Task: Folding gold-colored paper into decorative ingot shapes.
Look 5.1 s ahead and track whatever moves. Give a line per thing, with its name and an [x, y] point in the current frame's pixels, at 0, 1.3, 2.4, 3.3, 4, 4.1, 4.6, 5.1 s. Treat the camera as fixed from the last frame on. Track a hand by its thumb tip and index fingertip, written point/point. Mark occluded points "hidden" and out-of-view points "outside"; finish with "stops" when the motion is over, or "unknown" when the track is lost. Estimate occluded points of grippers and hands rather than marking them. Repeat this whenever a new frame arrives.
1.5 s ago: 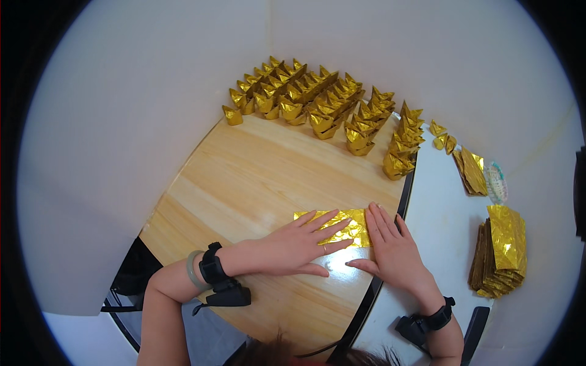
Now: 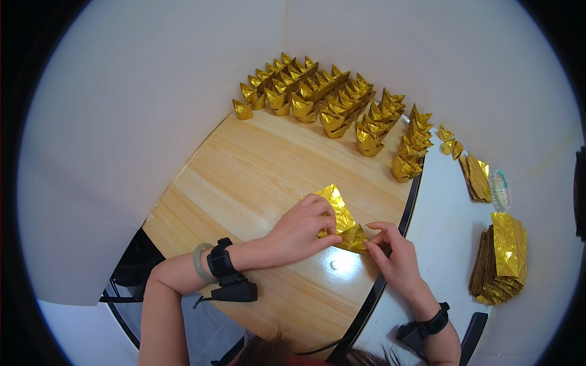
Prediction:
gold foil paper folded into an ingot: [341, 222] [352, 217] [343, 217] [352, 214] [332, 211] [331, 209] [347, 211] [344, 225]
left hand: [335, 243]/[329, 234] [328, 243]/[332, 223] [317, 244]/[323, 220] [316, 237]/[325, 213] [300, 211]/[319, 204] [297, 207]/[316, 200] [314, 209]/[329, 206] [319, 219]/[329, 217]
right hand: [366, 248]/[369, 229] [330, 296]/[331, 266] [459, 337]/[488, 329] [343, 273]/[355, 233] [332, 238]/[338, 196] [334, 234]/[339, 195] [373, 236]/[368, 197] [376, 241]/[364, 232]

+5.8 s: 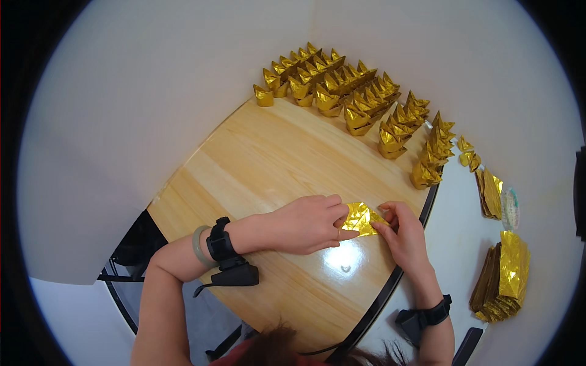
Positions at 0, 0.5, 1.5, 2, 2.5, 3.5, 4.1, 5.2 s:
gold foil paper folded into an ingot: [360, 220] [355, 221] [350, 223] [360, 221] [352, 232] [354, 232] stops
left hand: [336, 245]/[355, 236] [335, 224]/[351, 218] [336, 229]/[353, 212] [335, 230]/[354, 203] [333, 243]/[349, 219] [342, 227]/[349, 219] [337, 241]/[345, 233] [344, 246]/[350, 217]
right hand: [375, 225]/[383, 208] [373, 233]/[377, 219] [361, 248]/[367, 216] unknown

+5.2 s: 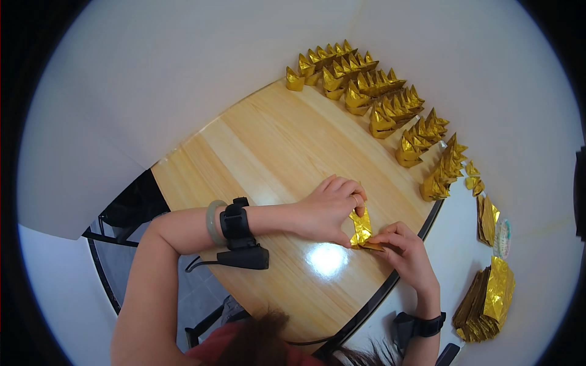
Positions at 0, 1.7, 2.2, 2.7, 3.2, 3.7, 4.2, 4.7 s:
left hand: [346, 242]/[357, 214] [351, 221]/[351, 217] [346, 220]/[354, 219] [348, 225]/[354, 220] [348, 229]/[354, 222] [365, 231]/[370, 224] [346, 218]/[357, 222] [344, 228]/[354, 225]
right hand: [379, 250]/[374, 240] [361, 246]/[374, 231] [374, 241]/[374, 233] [364, 241]/[370, 232] [366, 237]/[381, 225] [370, 230]/[390, 215] [368, 244]/[362, 229] [380, 259]/[369, 249]

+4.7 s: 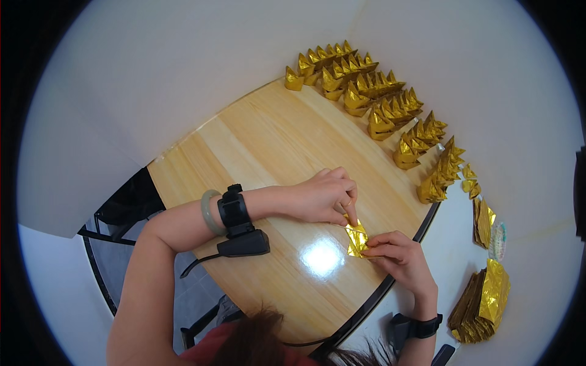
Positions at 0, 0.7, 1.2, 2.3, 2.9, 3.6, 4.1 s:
left hand: [342, 229]/[352, 226] [346, 226]/[350, 224] [353, 226]/[347, 219] [341, 225]/[346, 222] [341, 226]/[344, 223] [346, 237]/[348, 226] [353, 238]/[356, 231]
right hand: [377, 260]/[367, 250] [366, 233]/[373, 220] [364, 236]/[367, 230] [363, 241]/[365, 225] [360, 246]/[361, 236] [354, 241]/[369, 228] [359, 241]/[377, 223]

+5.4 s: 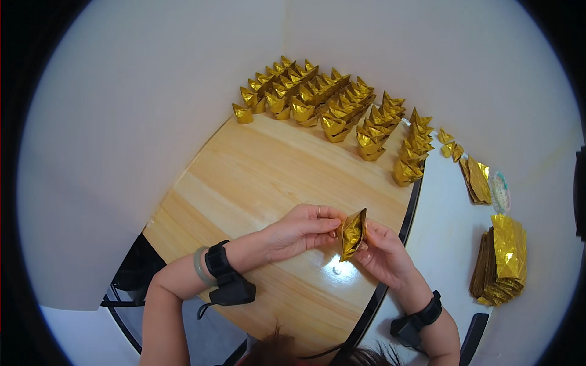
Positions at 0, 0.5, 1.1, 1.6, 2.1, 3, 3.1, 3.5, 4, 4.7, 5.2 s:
gold foil paper folded into an ingot: [353, 234] [351, 246] [363, 230] [357, 227] [346, 241] [347, 229] [347, 230] [344, 243] [343, 246] [334, 218] [240, 97]
left hand: [336, 222]/[348, 221] [340, 229]/[346, 236] [339, 231]/[346, 232] [333, 215]/[351, 219] [336, 223]/[345, 232] [331, 246]/[339, 234] [331, 247]/[338, 235] [332, 252]/[338, 242] [329, 253]/[331, 243] [314, 218]/[319, 215] [226, 99]/[229, 98]
right hand: [369, 224]/[357, 230] [361, 231]/[355, 229] [372, 221]/[359, 211] [366, 231]/[350, 209] [352, 255]/[353, 235] [355, 254]/[360, 236] [355, 254]/[360, 236] [352, 261]/[358, 249] [354, 262]/[359, 251] [363, 240]/[367, 221] [347, 249]/[349, 234]

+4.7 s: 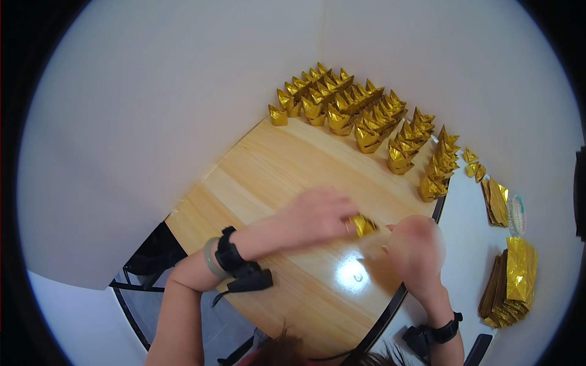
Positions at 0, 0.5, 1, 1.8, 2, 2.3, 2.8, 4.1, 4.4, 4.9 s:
gold foil paper folded into an ingot: [363, 225] [277, 99] [278, 107] stops
gold foil sheet with tan back: hidden hidden hidden hidden hidden [523, 275] [496, 250] [372, 247] [374, 246] [374, 238]
thin bundle of gold foil sheets: hidden hidden hidden hidden hidden [522, 281] [517, 270] [486, 239] stops
left hand: [340, 225]/[345, 222] [261, 100]/[265, 99] [261, 104]/[261, 105] [291, 121]/[282, 124] [321, 179]/[314, 179] [344, 229]/[339, 226] [343, 233]/[342, 225] [352, 218]/[364, 190] [341, 262]/[368, 232] [339, 269]/[354, 224]
right hand: [385, 250]/[391, 232] [368, 258]/[372, 243] [364, 262]/[367, 251] [372, 259]/[374, 248] [423, 226]/[433, 211] [482, 242]/[508, 221] [478, 264]/[495, 253] [403, 254]/[408, 228] [384, 257]/[400, 213] [366, 289]/[388, 235]

